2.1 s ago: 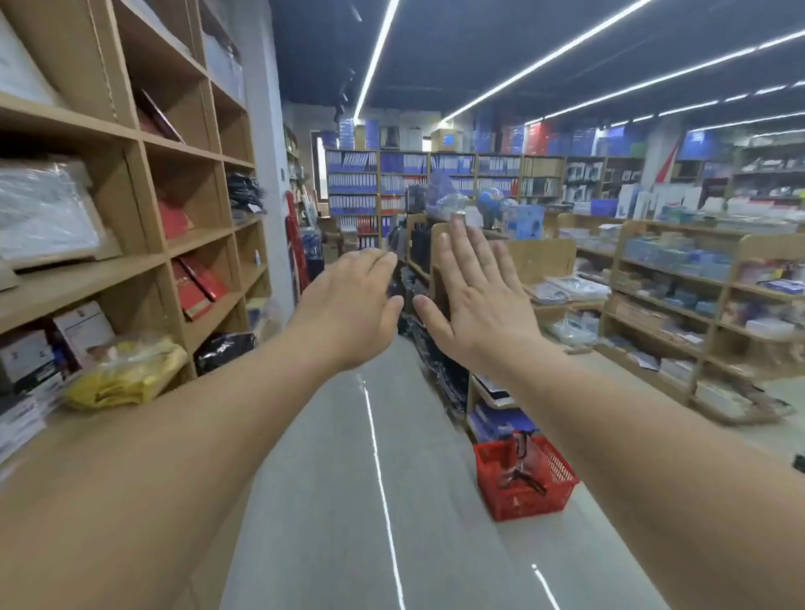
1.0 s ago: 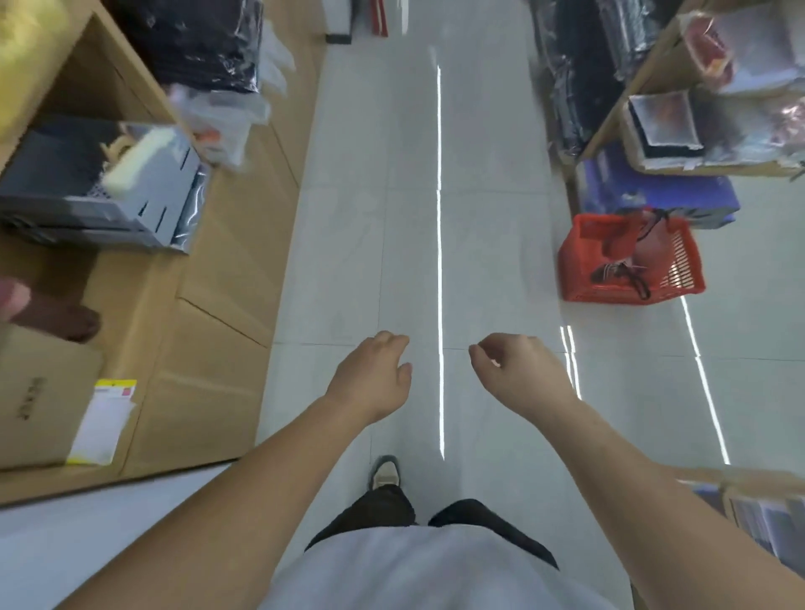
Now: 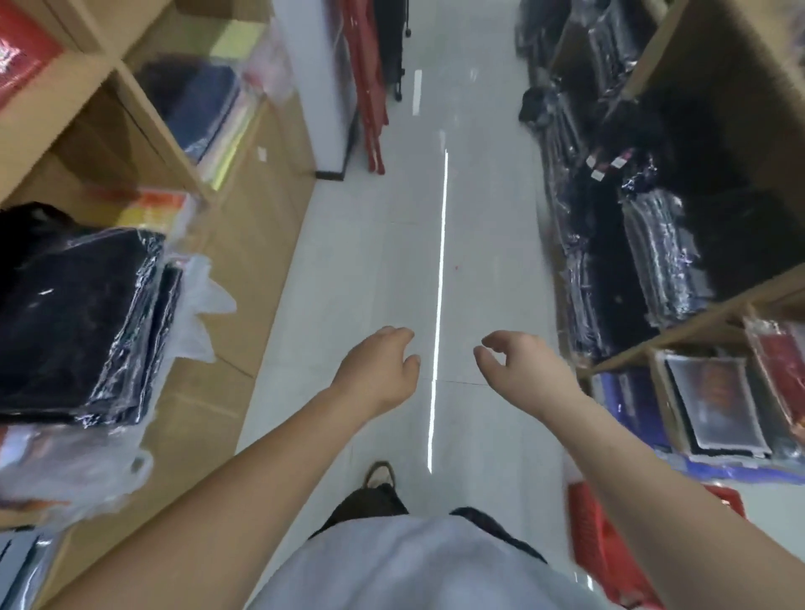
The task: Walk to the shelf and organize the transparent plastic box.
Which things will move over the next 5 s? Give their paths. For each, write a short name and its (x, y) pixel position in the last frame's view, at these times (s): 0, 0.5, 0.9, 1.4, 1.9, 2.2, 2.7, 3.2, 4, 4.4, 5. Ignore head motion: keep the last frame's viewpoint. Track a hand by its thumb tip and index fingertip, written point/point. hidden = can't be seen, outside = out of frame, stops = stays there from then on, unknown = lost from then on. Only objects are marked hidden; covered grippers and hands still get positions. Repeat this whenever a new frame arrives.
clear jar of colored paper clips: hidden hidden (794, 14) (794, 14) (794, 14) (793, 14) (804, 16) (797, 26) outside outside outside
clear jar of colored paper clips: hidden hidden hidden outside outside outside outside outside outside outside (789, 22)
left hand: (412, 353)/(407, 333) (507, 158)/(504, 154) (573, 53)/(569, 57) outside outside outside (795, 9)/outside (796, 13)/outside outside outside (791, 1)/outside
right hand: (480, 346)/(481, 342) (558, 154)/(557, 164) (609, 60)/(605, 75) outside outside outside outside outside outside outside (798, 6)/outside

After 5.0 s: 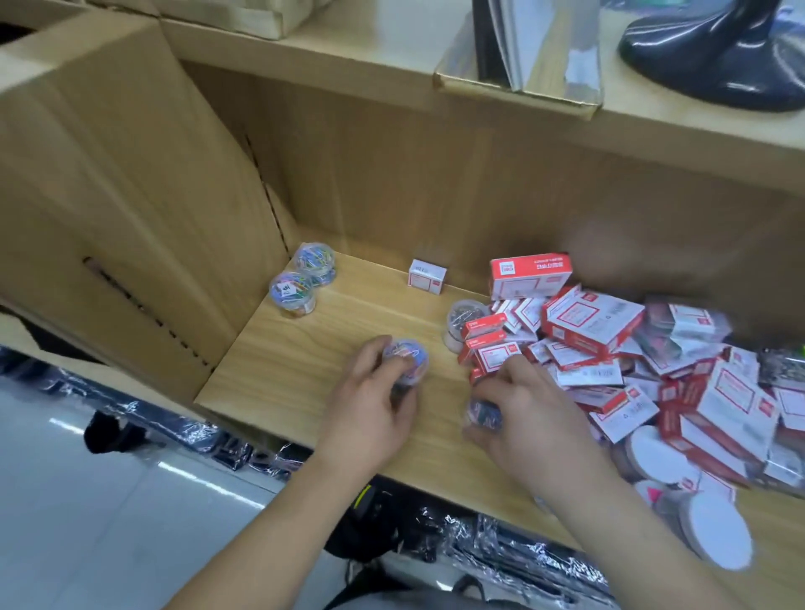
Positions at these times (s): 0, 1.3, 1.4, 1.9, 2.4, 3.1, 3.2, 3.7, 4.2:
clear jar of colored paper clips: (404, 362) (261, 315) stops
clear jar of colored paper clips: (485, 413) (335, 282) stops
clear jar of colored paper clips: (555, 484) (555, 484) (555, 484) (563, 486) (559, 479) (635, 482) (644, 481) (358, 400) (281, 341)
clip jar with white lid: hidden hidden hidden (646, 513) (646, 513) (647, 526) (652, 524) (364, 431) (284, 367)
clip jar with white lid: hidden hidden hidden (714, 536) (687, 543) (789, 559) (785, 546) (455, 403) (331, 324)
left hand: (411, 394)/(411, 369) (332, 389)/(330, 357) (405, 429)/(407, 398) (586, 542)/(574, 485) (585, 534)/(568, 500) (668, 555)/(661, 484) (674, 552)/(663, 482) (391, 440)/(354, 389) (287, 376)/(264, 324)
right hand: (462, 434)/(470, 404) (363, 341)/(365, 318) (416, 379)/(414, 356) (663, 528)/(678, 503) (648, 569)/(654, 500) (742, 571)/(803, 537) (740, 568)/(789, 510) (436, 429)/(444, 374) (327, 349)/(328, 300)

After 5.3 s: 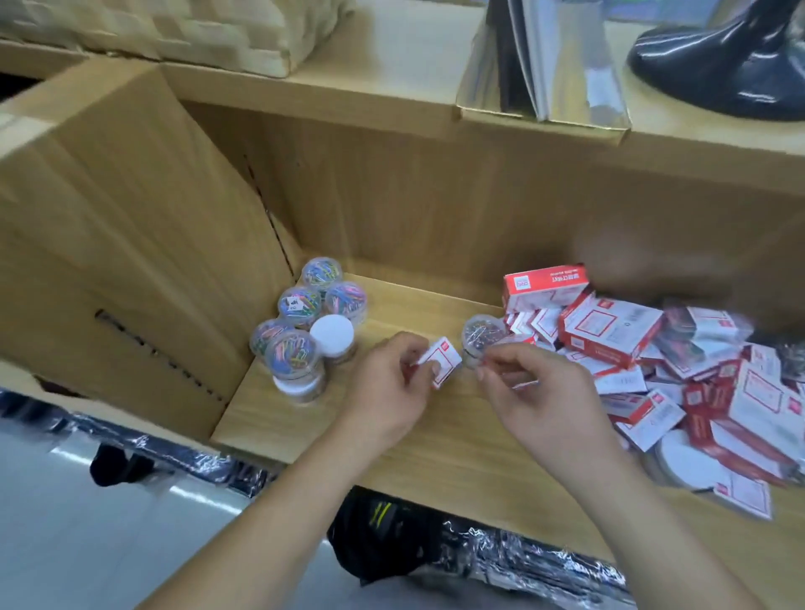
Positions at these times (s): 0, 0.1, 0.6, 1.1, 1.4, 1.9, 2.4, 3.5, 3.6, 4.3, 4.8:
small red and white box: (439, 361) (426, 395) (462, 438) stops
clear jar of silver clips: (483, 337) (483, 337) (483, 337) (442, 343) (410, 368) (392, 380) (387, 350) (404, 294) stops
larger red and white box: (546, 288) (546, 288) (546, 288) (546, 288) (546, 288) (416, 321) (444, 326) outside outside outside outside
larger red and white box: (762, 405) (762, 405) (762, 405) (762, 405) (762, 405) hidden hidden (751, 406) (739, 404) (767, 409) outside
left hand: (430, 367)/(431, 356) (420, 398)/(425, 393) (453, 374)/(454, 343) (458, 361)/(443, 327) (434, 382)/(406, 341) (405, 400)/(388, 358) (387, 374)/(382, 351) outside/(797, 403) outside/(761, 381) outside outside
right hand: (481, 374)/(478, 365) (475, 394)/(474, 380) (512, 395)/(510, 378) (494, 376)/(507, 353) (464, 380)/(474, 349) (414, 333)/(412, 296) (436, 327)/(438, 295) outside outside outside outside

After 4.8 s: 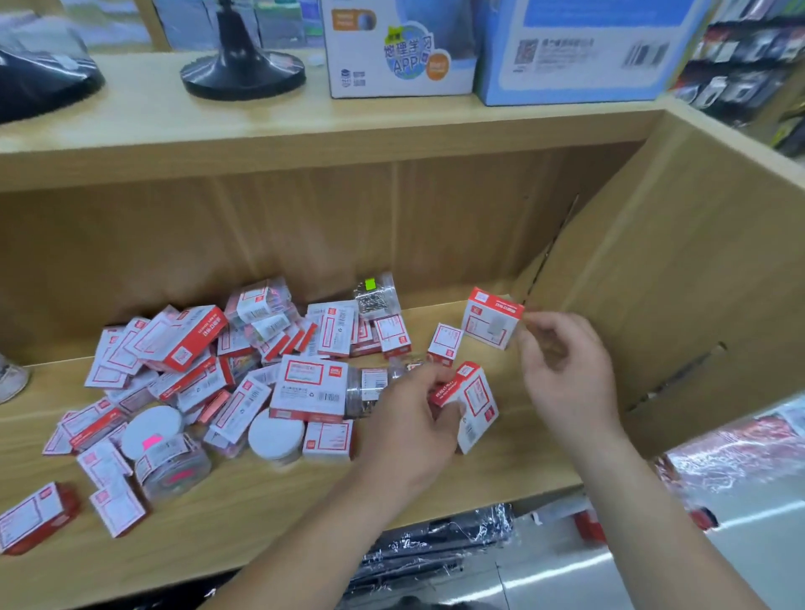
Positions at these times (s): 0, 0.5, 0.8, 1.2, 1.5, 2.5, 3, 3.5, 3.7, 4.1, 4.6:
larger red and white box: (467, 404) (501, 371) (505, 344) (517, 345) (517, 345) (517, 345) (517, 345) (517, 345) (517, 345) hidden hidden
clear jar of metal pins: (367, 390) (372, 390) (374, 390) (378, 390) (360, 335) (292, 344) (311, 342) (225, 366) (82, 429) outside outside
clear jar of metal pins: (406, 371) (406, 371) (406, 371) (417, 376) (427, 373) (362, 282) (373, 304) (285, 320) (122, 350) outside outside
clear pin jar with green sticker: (376, 296) (376, 296) (376, 296) (376, 296) (376, 296) (393, 297) (404, 328) (327, 346) (188, 376) outside outside
left hand: (461, 403)/(459, 374) (395, 375)/(410, 359) (375, 420)/(373, 377) (377, 422)/(381, 368) (376, 357)/(346, 315) (310, 362)/(275, 316) (334, 364)/(296, 315) (253, 381)/(212, 345) (122, 443)/(58, 396) outside outside
right hand: (523, 339)/(520, 319) (498, 370)/(518, 345) (502, 359)/(522, 339) (415, 392)/(405, 343) (417, 397)/(421, 358) (347, 307)/(374, 278) (367, 337)/(380, 290) (285, 369)/(296, 299) (129, 405)/(143, 322) outside outside

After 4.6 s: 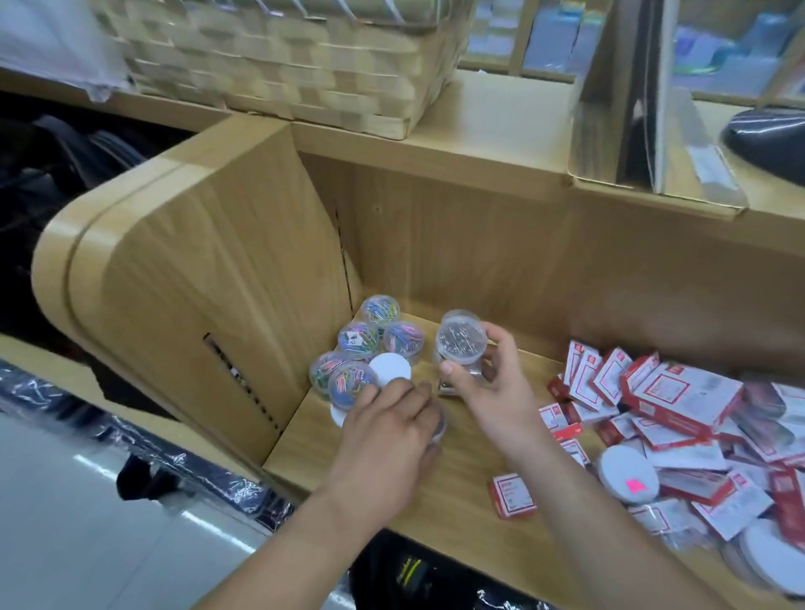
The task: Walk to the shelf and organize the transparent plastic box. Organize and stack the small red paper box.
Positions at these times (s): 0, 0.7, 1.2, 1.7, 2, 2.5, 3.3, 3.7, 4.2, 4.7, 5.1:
clear jar of metal pins: (434, 424) (424, 416) (417, 411) (417, 411) (417, 411) (417, 411) (437, 372) stops
clear jar of metal pins: (462, 341) (502, 338) (489, 321) (417, 325) (407, 321) (414, 311) stops
clear pin jar with green sticker: (465, 374) (462, 388) (397, 324) (385, 301) (373, 299) stops
clear clip jar with pink sticker: (667, 521) (667, 521) (667, 521) (667, 521) (667, 521) (667, 521) (667, 521) (667, 521) (667, 521) (649, 508) (548, 470)
left hand: (433, 455)/(432, 417) (457, 402)/(460, 374) (408, 343)/(387, 292) (385, 319)/(379, 286) (367, 339)/(358, 303) (397, 432)/(401, 411) (362, 464)/(356, 434) (404, 461)/(398, 427) (651, 552)/(640, 491) (686, 537)/(661, 491) (577, 497)/(562, 460)
right hand: (444, 368)/(468, 331) (484, 350)/(510, 330) (456, 341)/(499, 317) (402, 342)/(421, 305) (398, 336)/(421, 284) (424, 375)/(426, 362) (428, 386)/(448, 358) (453, 407)/(465, 399) (680, 535)/(698, 525) (730, 542)/(740, 523) (612, 492)/(624, 454)

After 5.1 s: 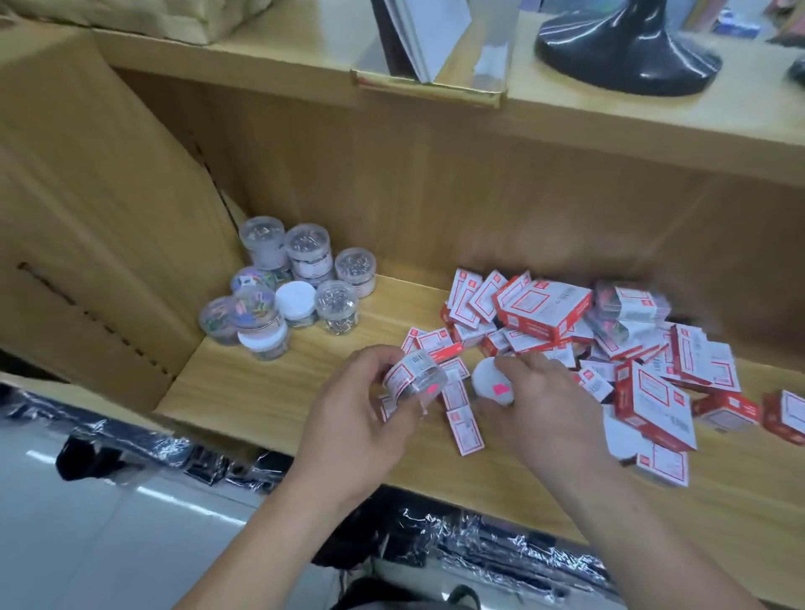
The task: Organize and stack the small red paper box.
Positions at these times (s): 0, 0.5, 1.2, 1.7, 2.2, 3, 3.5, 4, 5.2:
small red and white box: (392, 404) (392, 404) (392, 404) (392, 404) (392, 404) (376, 405) (306, 393) (306, 393) hidden
clear clip jar with pink sticker: (414, 379) (340, 390) (267, 397) (225, 363) (217, 364) (217, 364) (217, 364) (217, 364) hidden
white-lidded jar with pink sticker: (494, 382) (476, 362) (341, 349) (308, 344) (304, 345) (304, 345) (304, 345) (304, 345) hidden
small red and white staple box: (465, 430) (465, 430) (465, 430) (465, 430) (461, 425) (452, 415) (500, 410) (517, 419) outside
small red and white staple box: (455, 396) (455, 396) (455, 396) (455, 396) (455, 396) (455, 396) (447, 389) (452, 394) outside
left hand: (428, 395)/(413, 364) (341, 416)/(344, 371) (277, 417)/(243, 364) (217, 394)/(207, 359) (405, 460)/(394, 395) (385, 433)/(373, 398) (451, 405)/(441, 363) (462, 409)/(449, 360) outside
right hand: (477, 394)/(493, 363) (444, 384)/(466, 336) (323, 370)/(329, 337) (301, 364)/(313, 338) (417, 388)/(425, 373) (435, 422)/(450, 417) (481, 416)/(493, 400) (500, 423)/(513, 414) outside

